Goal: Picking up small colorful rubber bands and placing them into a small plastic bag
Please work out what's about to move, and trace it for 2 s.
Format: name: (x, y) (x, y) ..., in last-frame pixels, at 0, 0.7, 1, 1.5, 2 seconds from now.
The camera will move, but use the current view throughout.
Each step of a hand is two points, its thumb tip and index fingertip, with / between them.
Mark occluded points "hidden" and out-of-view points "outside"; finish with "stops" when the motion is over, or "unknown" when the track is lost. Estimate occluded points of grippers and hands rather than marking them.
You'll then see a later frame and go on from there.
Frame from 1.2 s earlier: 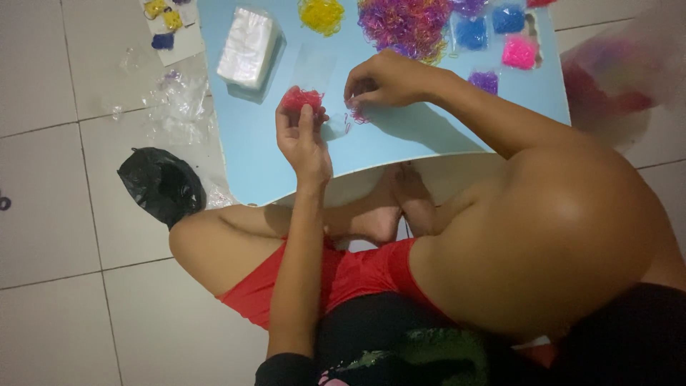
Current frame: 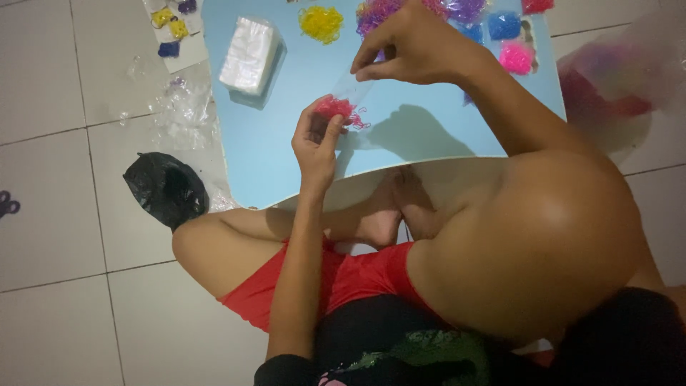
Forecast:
small clear plastic bag of red rubber bands: (336, 106) (337, 106) (333, 108) (333, 107) (315, 103)
left hand: (338, 115)/(331, 99) (340, 115)/(333, 99) (343, 118)/(335, 102) (342, 116)/(336, 103) (318, 109)/(310, 96)
right hand: (359, 80)/(356, 72) (361, 106)/(349, 103) (357, 120)/(343, 120) (355, 115)/(343, 114) (356, 32)/(350, 46)

